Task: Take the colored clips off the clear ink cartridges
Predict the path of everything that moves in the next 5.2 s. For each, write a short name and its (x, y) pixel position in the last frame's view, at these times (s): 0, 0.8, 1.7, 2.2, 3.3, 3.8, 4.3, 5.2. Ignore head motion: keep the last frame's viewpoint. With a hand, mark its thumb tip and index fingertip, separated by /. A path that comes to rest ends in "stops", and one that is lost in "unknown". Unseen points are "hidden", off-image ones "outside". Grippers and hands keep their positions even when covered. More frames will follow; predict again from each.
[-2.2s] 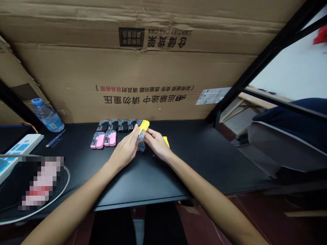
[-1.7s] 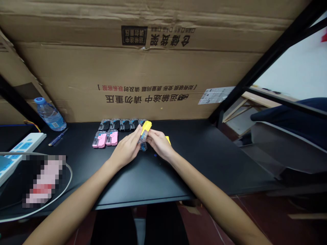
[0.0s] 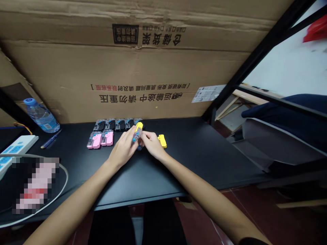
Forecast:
clear cartridge with yellow tip: (136, 135) (120, 130) (120, 130) (126, 134) (129, 132) (131, 134) (136, 137) (138, 135)
yellow clip: (139, 126) (127, 125) (129, 125) (138, 133) (130, 122) (136, 125) (138, 130) hidden
small round yellow cap: hidden (147, 135) (147, 136) hidden (135, 132) (137, 133) (143, 133) (145, 132)
left hand: (136, 139)/(138, 126) (125, 131)/(126, 130) (126, 130)/(125, 128) (133, 133)/(130, 127) (134, 137)/(128, 122) (134, 138)/(133, 126) (134, 140)/(138, 129) (135, 140)/(140, 130)
right hand: (139, 131)/(140, 141) (147, 134)/(148, 136) (147, 135)/(146, 132) (136, 134)/(135, 133) (137, 135)/(133, 130) (136, 132)/(139, 133) (139, 133)/(138, 142) (137, 133)/(141, 142)

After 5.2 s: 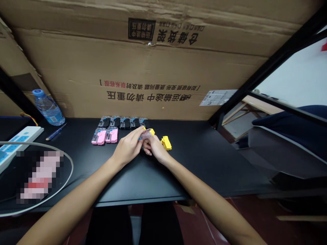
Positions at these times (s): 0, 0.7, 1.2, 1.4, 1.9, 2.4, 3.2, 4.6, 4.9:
clear cartridge with yellow tip: (145, 135) (125, 125) (126, 125) (125, 125) (131, 128) (135, 131) (137, 135) (139, 134) (134, 132)
yellow clip: hidden (134, 128) (135, 129) (135, 129) (142, 135) (142, 141) (145, 144) (150, 132) (144, 135)
left hand: (141, 139)/(146, 130) (131, 127)/(129, 128) (131, 128)/(130, 127) (132, 127)/(130, 126) (137, 129)/(137, 129) (138, 133)/(131, 139) (140, 135)/(132, 142) (140, 137)/(138, 127) (137, 133)/(135, 134)
right hand: (143, 132)/(147, 142) (153, 133)/(153, 136) (152, 132)/(153, 133) (153, 131)/(152, 132) (140, 137)/(141, 134) (140, 141)/(140, 142) (142, 146)/(143, 146) (149, 133)/(145, 132) (143, 137)/(146, 130)

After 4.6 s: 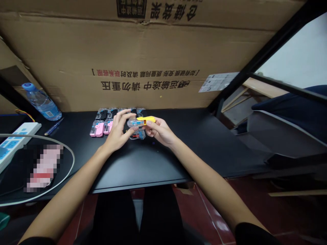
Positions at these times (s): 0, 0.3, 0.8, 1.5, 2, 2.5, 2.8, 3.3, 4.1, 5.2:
clear cartridge with yellow tip: (135, 124) (131, 122) (133, 124) (133, 125) (134, 125) (134, 124) (135, 125) (130, 121) (131, 125) (134, 144)
yellow clip: (147, 120) (141, 124) (140, 127) (141, 127) (141, 128) (141, 127) (142, 128) (146, 127) (160, 129) (159, 130)
left hand: (137, 126)/(134, 117) (134, 123)/(132, 124) (135, 124)/(132, 129) (135, 124)/(131, 129) (133, 122)/(131, 128) (134, 123)/(132, 127) (134, 121)/(132, 128) (130, 118)/(127, 126) (131, 121)/(128, 127) (140, 144)/(142, 134)
right hand: (145, 121)/(142, 122) (140, 126)/(143, 119) (138, 127)/(140, 128) (140, 127)/(143, 128) (140, 128)/(142, 128) (139, 127)/(141, 128) (141, 129)/(143, 129) (144, 126)/(146, 128) (154, 129)/(154, 128) (158, 120)/(156, 121)

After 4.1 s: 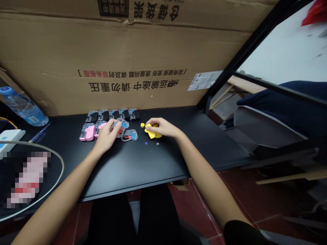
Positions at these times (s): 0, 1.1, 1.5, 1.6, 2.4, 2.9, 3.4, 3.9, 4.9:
clear cartridge with yellow tip: (121, 127) (125, 146) (131, 144) (130, 143) (126, 145) stops
clear cartridge with pink clip: (100, 129) (100, 129) (100, 129) (100, 129) (103, 133) (103, 127) (130, 126) (129, 126) (131, 122)
left hand: (121, 123)/(119, 129) (132, 146)/(134, 135) (135, 147)/(139, 137) (135, 145)/(138, 136) (108, 142)/(109, 128) (110, 136)/(108, 119) (131, 133)/(128, 118) (122, 124)/(125, 118) (124, 126)/(126, 119)
right hand: (145, 129)/(146, 128) (149, 120)/(148, 121) (146, 131)/(145, 127) (147, 131)/(146, 128) (147, 124)/(146, 123) (149, 118)/(148, 120) (128, 128)/(128, 125) (134, 122)/(133, 130) (140, 116)/(141, 115)

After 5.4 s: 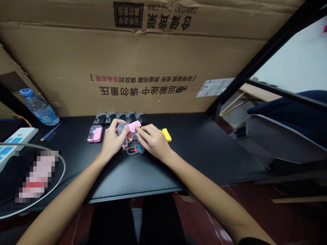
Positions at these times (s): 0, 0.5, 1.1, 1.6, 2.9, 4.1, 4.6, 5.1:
clear cartridge with pink clip: (130, 129) (133, 127) (139, 129) (140, 131) (136, 129) (140, 124) stops
left hand: (129, 126)/(126, 124) (136, 136)/(133, 119) (134, 136)/(140, 123) (137, 139)/(142, 121) (134, 135)/(136, 124) (137, 134)/(145, 124) (137, 132)/(145, 123) (138, 131)/(146, 124)
right hand: (137, 135)/(132, 130) (140, 129)/(135, 124) (138, 129)/(138, 130) (140, 130)/(143, 133) (135, 130)/(136, 134) (139, 126)/(138, 131) (141, 124)/(136, 130) (141, 124)/(138, 131)

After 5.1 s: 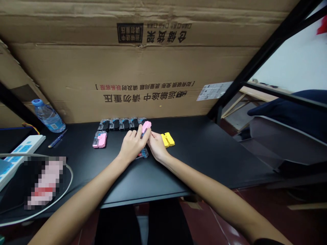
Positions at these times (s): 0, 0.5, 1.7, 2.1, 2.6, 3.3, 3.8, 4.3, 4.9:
clear cartridge with pink clip: (145, 129) (145, 132) (129, 126) (128, 127) (128, 126) (140, 132) (141, 132) (139, 132) (142, 129)
left hand: (141, 137)/(149, 129) (141, 139)/(148, 131) (130, 129)/(128, 121) (131, 128)/(128, 121) (130, 126)/(129, 126) (137, 129)/(138, 127) (137, 131)/(137, 128) (138, 130)/(138, 129) (129, 123)/(142, 128)
right hand: (145, 130)/(142, 137) (144, 131)/(141, 136) (144, 148)/(148, 152) (154, 131)/(154, 133) (149, 141)/(146, 141) (141, 133)/(139, 140) (143, 135)/(139, 138) (146, 131)/(143, 127) (143, 137)/(140, 131)

